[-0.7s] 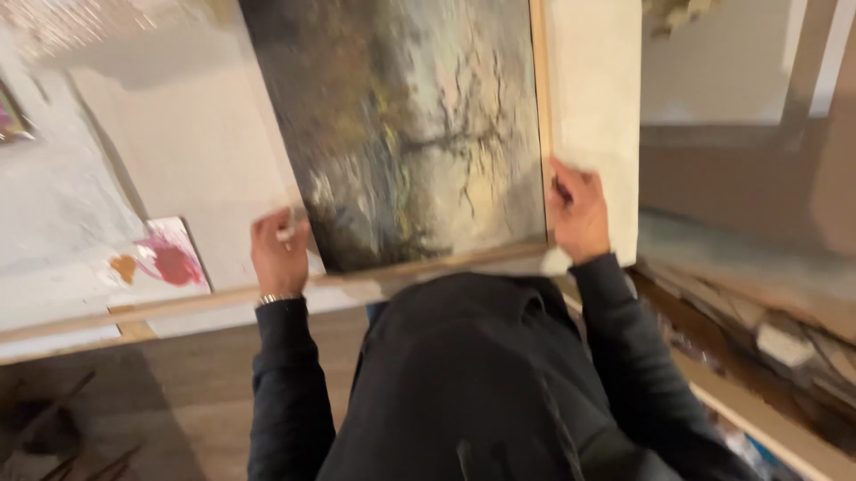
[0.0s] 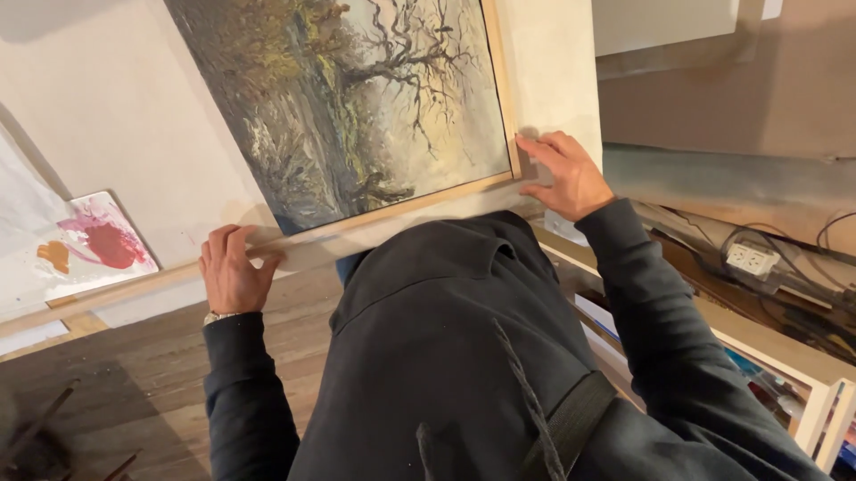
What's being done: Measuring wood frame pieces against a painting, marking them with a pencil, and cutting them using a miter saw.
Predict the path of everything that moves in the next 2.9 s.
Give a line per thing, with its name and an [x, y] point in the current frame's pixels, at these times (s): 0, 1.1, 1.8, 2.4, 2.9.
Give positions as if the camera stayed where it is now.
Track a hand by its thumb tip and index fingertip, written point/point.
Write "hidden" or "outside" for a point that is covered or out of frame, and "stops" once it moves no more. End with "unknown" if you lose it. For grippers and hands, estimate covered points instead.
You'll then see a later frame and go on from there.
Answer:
left hand: [279, 259]/[253, 228] [286, 253]/[274, 238] stops
right hand: [525, 197]/[519, 139] [511, 188]/[514, 144] [510, 184]/[513, 146] [514, 185]/[513, 141] [514, 183]/[510, 163]

